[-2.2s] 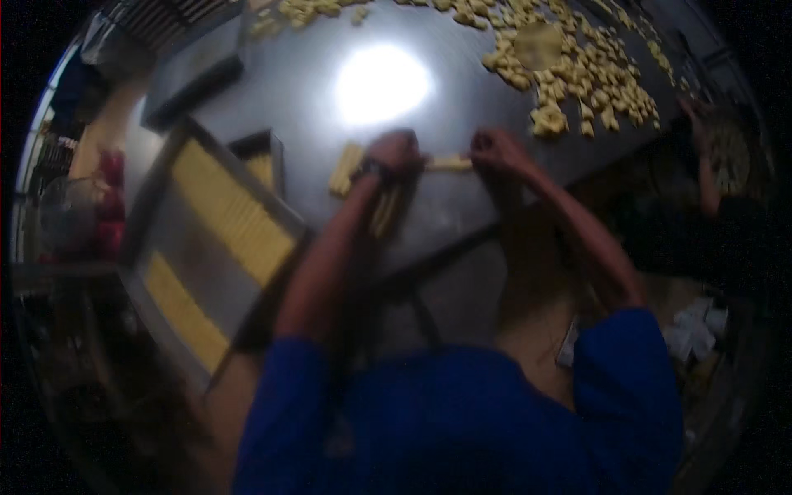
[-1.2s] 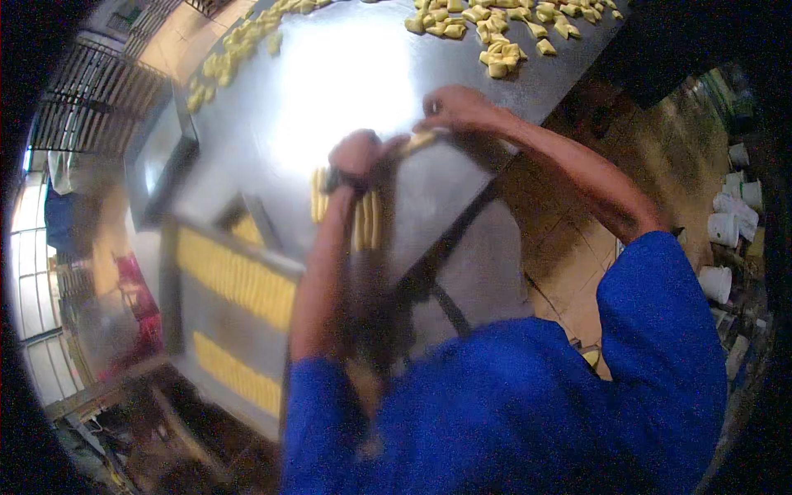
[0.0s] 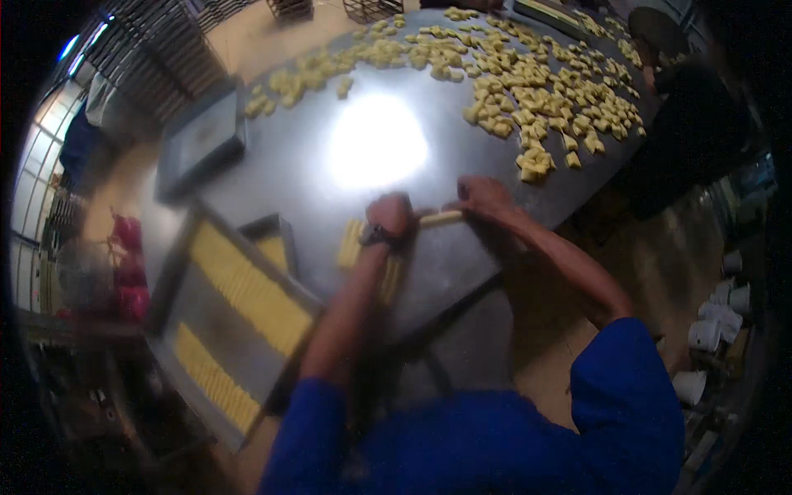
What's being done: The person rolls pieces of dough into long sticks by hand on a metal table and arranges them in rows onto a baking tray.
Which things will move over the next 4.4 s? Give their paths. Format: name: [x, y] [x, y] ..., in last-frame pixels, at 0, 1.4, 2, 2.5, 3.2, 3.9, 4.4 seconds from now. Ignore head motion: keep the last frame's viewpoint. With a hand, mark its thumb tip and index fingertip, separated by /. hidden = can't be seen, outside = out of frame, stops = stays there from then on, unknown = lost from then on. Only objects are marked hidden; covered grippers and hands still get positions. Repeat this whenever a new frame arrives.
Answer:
yellow dough stick: hidden [387, 146] [424, 208] [437, 187] [436, 191] [443, 184] [432, 185]
left hand: [434, 214]/[403, 216] [377, 180]/[373, 177] [417, 203]/[421, 198] [427, 187]/[428, 188] [417, 184]/[410, 189] [435, 190]/[402, 190] [425, 183]/[395, 184]
right hand: [446, 207]/[465, 199] [388, 147]/[393, 142] [431, 207]/[424, 203] [440, 193]/[445, 174] [444, 185]/[455, 171] [442, 180]/[459, 170] [436, 177]/[455, 168]

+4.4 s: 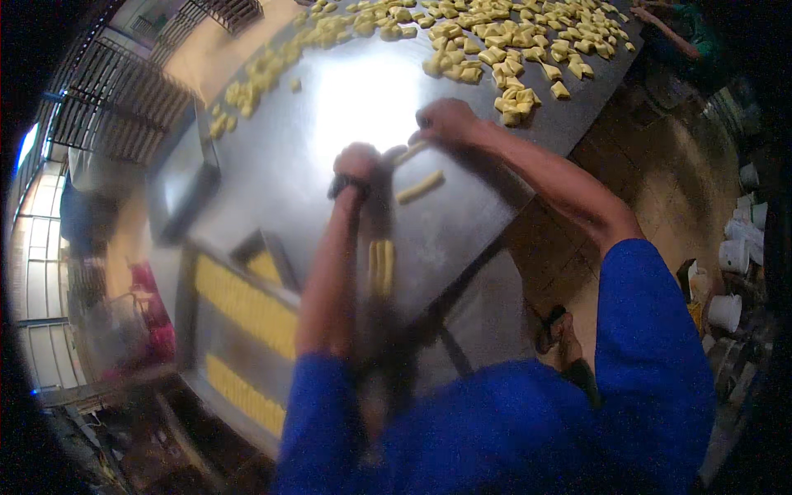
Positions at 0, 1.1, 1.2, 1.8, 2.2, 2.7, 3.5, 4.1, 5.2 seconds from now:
yellow dough stick: [410, 153] [409, 151] [409, 151] [409, 151] [411, 149] [408, 157] [431, 175] [417, 180] [417, 180]
yellow dough stick: hidden hidden hidden hidden hidden hidden hidden [429, 25] [401, 204]
left hand: [401, 154]/[371, 162] [418, 186]/[381, 192] [416, 185]/[381, 191] [415, 188]/[380, 198] [385, 173]/[383, 155] [386, 175]/[383, 159] [430, 198]/[416, 179] [425, 218]/[387, 183] [387, 202]/[397, 194]
right hand: [410, 145]/[430, 128] [425, 185]/[444, 160] [428, 186]/[448, 162] [428, 174]/[448, 156] [436, 138]/[431, 126] [433, 146]/[429, 139] [449, 165]/[437, 147] [433, 33]/[432, 31] [405, 201]/[402, 187]

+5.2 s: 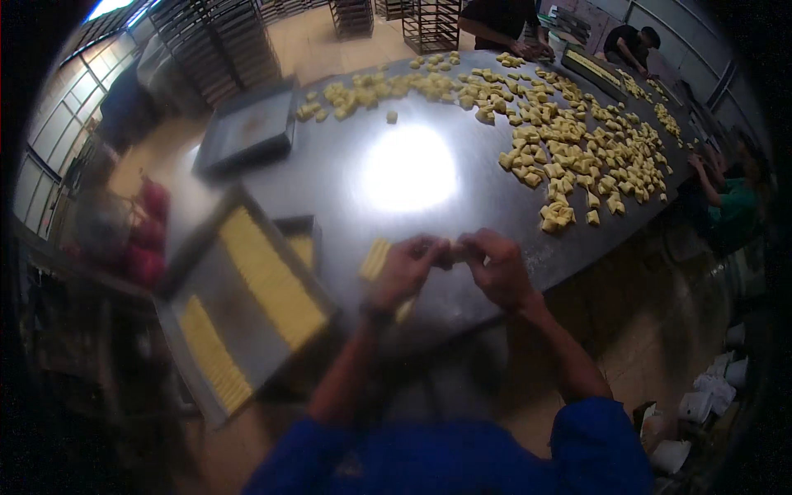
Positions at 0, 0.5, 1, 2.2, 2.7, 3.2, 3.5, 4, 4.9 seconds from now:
yellow dough stick: [453, 251] [468, 221] [466, 227] [463, 225] [459, 223] stops
left hand: [443, 245]/[449, 244] [461, 219]/[458, 220] [455, 228]/[433, 224] [451, 223]/[428, 216] [454, 221]/[427, 216] [452, 218]/[426, 214] [450, 217]/[423, 214] [449, 219]/[420, 215] [453, 254]/[450, 237]
right hand: [460, 250]/[461, 238] [474, 226]/[477, 213] [469, 222]/[488, 213] [469, 222]/[483, 218] [465, 218]/[484, 213] [466, 213]/[486, 212] [466, 214]/[483, 211] [463, 215]/[482, 210] [468, 252]/[465, 237]

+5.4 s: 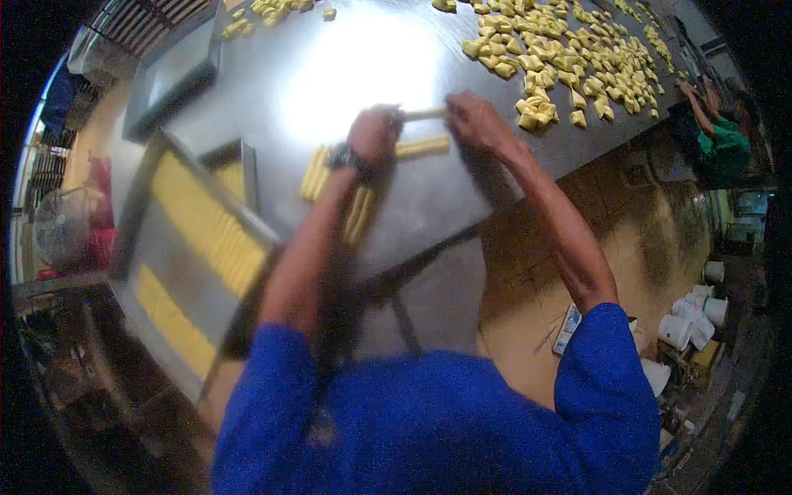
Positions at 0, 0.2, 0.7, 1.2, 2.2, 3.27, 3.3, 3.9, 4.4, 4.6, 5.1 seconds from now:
yellow dough stick: [422, 151] [422, 151] [421, 153] [427, 149] hidden [303, 142] stops
yellow dough stick: [422, 144] [422, 144] [420, 146] [426, 141] hidden [297, 141] stops
yellow dough stick: [423, 114] [420, 115] [419, 139] [424, 134] hidden [290, 140] stops
yellow dough piece: hidden hidden hidden hidden hidden [274, 16] [275, 16] [344, 123] [409, 203] [409, 202] [432, 159]
left hand: [396, 126]/[401, 108] [398, 120]/[403, 102] [400, 160]/[398, 142] [405, 159]/[400, 139] [361, 291]/[349, 275] [369, 300]/[365, 290] [367, 300]/[364, 289] [360, 245]/[342, 220] [397, 208]/[407, 206] [413, 203]/[405, 189] [428, 156]/[399, 156]
right hand: [447, 117]/[449, 105] [444, 108]/[443, 107] [448, 139]/[442, 132] [436, 139]/[437, 126] [309, 158]/[299, 135] [277, 32]/[274, 22] [280, 32]/[275, 23] [346, 117]/[347, 114] [415, 202]/[413, 196] [417, 206]/[416, 202] [435, 160]/[456, 146]

